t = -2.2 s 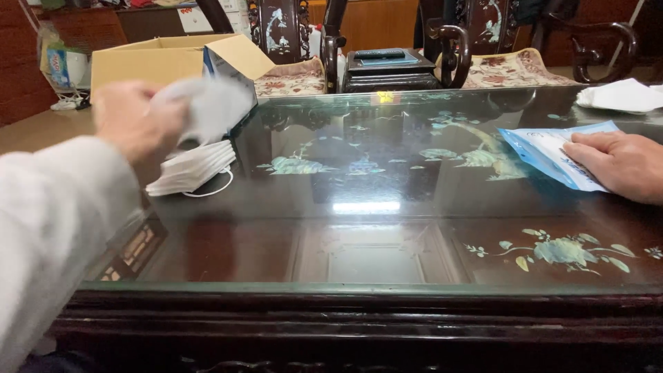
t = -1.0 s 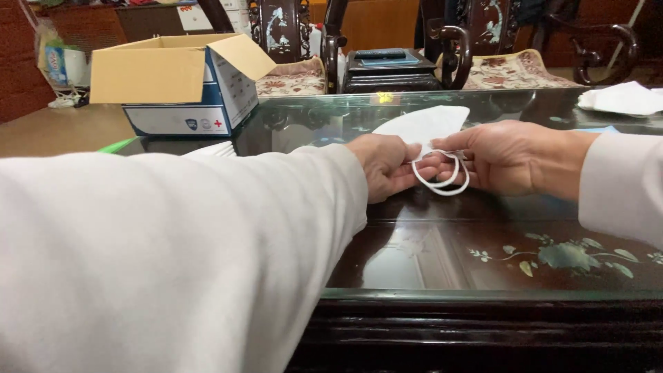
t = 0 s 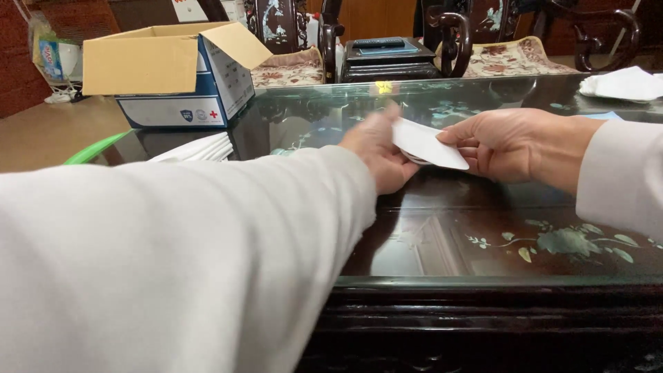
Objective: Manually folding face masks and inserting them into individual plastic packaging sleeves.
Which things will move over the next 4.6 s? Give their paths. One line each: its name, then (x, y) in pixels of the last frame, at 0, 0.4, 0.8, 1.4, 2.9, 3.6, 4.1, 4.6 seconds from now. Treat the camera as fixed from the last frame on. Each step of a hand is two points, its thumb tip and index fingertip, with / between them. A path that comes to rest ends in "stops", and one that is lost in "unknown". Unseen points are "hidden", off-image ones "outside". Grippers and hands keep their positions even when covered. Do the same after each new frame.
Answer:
blue and white plastic mask pouch: (603, 117) (603, 117) (553, 143) (498, 125) (472, 167) (469, 172) (452, 161) (557, 142)
left hand: (387, 98)/(406, 120) (410, 137)/(413, 139) (412, 139)/(415, 140) (413, 133)/(413, 133) (437, 168)/(437, 166) (435, 178)/(436, 172) (380, 130)/(386, 141) (356, 153)/(363, 141)
right hand: (437, 140)/(437, 136) (533, 111)/(551, 99) (531, 152)/(562, 140) (518, 120)/(517, 136) (472, 129)/(460, 133) (468, 137)/(455, 121) (451, 149)/(447, 141) (575, 147)/(571, 140)

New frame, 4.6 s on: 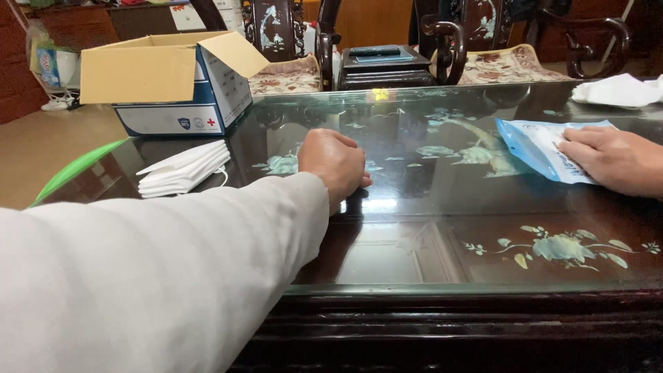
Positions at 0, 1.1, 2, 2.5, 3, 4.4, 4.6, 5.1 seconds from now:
blue and white plastic mask pouch: (549, 149) (550, 152) (554, 152) hidden hidden (531, 148) (524, 147) (484, 153)
white face mask: (184, 160) (179, 148) (410, 122) (413, 138) (409, 128) (423, 155) (421, 154) (434, 156)
left hand: (352, 160)/(359, 149) (175, 165)/(153, 159) (385, 134)/(378, 144) (402, 141)/(407, 149) (404, 140)/(407, 144) (401, 147)/(404, 148) (399, 149)/(401, 149) (421, 163)/(412, 159)
right hand: (566, 154)/(562, 147) (559, 144)/(562, 136) (560, 118)/(576, 109) (421, 146)/(419, 151) (423, 146)/(421, 150) (514, 154)/(539, 154) (529, 146)/(536, 159) (451, 140)/(456, 158)

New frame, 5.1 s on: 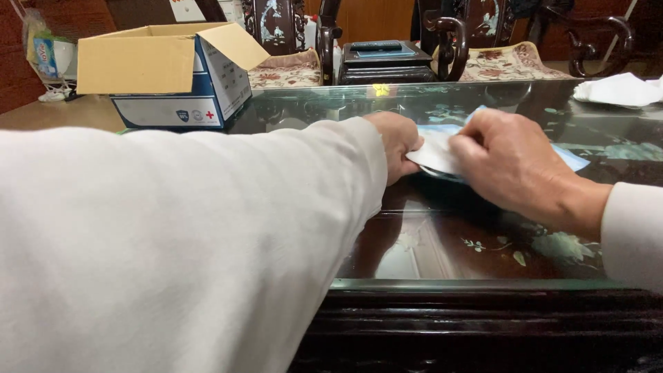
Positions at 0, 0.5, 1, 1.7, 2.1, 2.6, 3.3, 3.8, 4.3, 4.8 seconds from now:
blue and white plastic mask pouch: (487, 148) (468, 168) (474, 173) (467, 173) (469, 175) (482, 153) (557, 148) (554, 150) (551, 150) (574, 133)
white face mask: hidden hidden hidden hidden hidden (184, 151) (185, 153) (185, 154) (289, 65) (402, 112)
left hand: (422, 158)/(413, 155) (449, 174)/(446, 173) (435, 185)/(434, 178) (445, 173)/(443, 172) (431, 183)/(425, 178) (348, 152)/(362, 159) (249, 127)/(253, 122) (181, 170)/(140, 172) (274, 80)/(265, 90) (377, 132)/(376, 138)
right hand: (453, 135)/(458, 154) (465, 132)/(475, 162) (473, 131)/(476, 161) (469, 136)/(455, 132) (467, 142)/(454, 126) (486, 146)/(493, 160) (565, 138)/(574, 129) (566, 138)/(573, 130) (565, 137)/(571, 131) (555, 111)/(585, 96)

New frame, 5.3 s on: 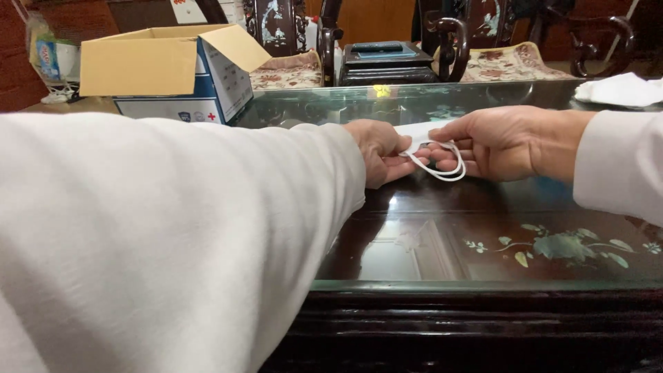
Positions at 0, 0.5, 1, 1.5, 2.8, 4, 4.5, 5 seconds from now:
blue and white plastic mask pouch: (592, 134) (592, 134) (592, 134) (592, 134) (488, 154) (473, 171) (468, 173) (480, 155)
white face mask: (420, 135) (416, 123) (426, 135) (424, 141) (446, 147) hidden hidden hidden
left hand: (412, 142)/(416, 149) (410, 146)/(420, 152) (406, 142)/(416, 140) (413, 141)/(419, 137) (435, 168)/(418, 155) (439, 186)/(442, 180) (391, 136)/(405, 174) (358, 156)/(365, 148)
right hand: (431, 139)/(429, 144) (431, 140)/(429, 146) (442, 139)/(428, 145) (480, 114)/(456, 140) (471, 130)/(467, 147) (476, 134)/(471, 117) (465, 140)/(444, 138) (488, 143)/(488, 137)

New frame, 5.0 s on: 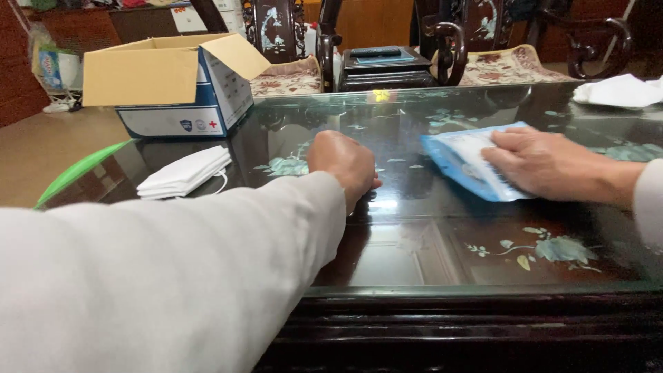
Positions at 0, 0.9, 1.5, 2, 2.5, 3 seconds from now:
blue and white plastic mask pouch: (477, 162) (561, 154) (559, 154) (561, 154) (561, 155) (583, 169)
white face mask: (186, 168) (186, 168) (194, 167) (191, 163) (388, 124) (422, 127)
left hand: (354, 164)/(361, 155) (332, 140)/(356, 150) (186, 180)/(146, 185) (186, 180)/(152, 162) (370, 124)/(365, 137) (396, 137)/(399, 140)
right hand: (485, 149)/(485, 142) (571, 139)/(581, 130) (571, 138)/(580, 132) (572, 138)/(580, 134) (569, 140)/(579, 136) (476, 90)/(469, 95)

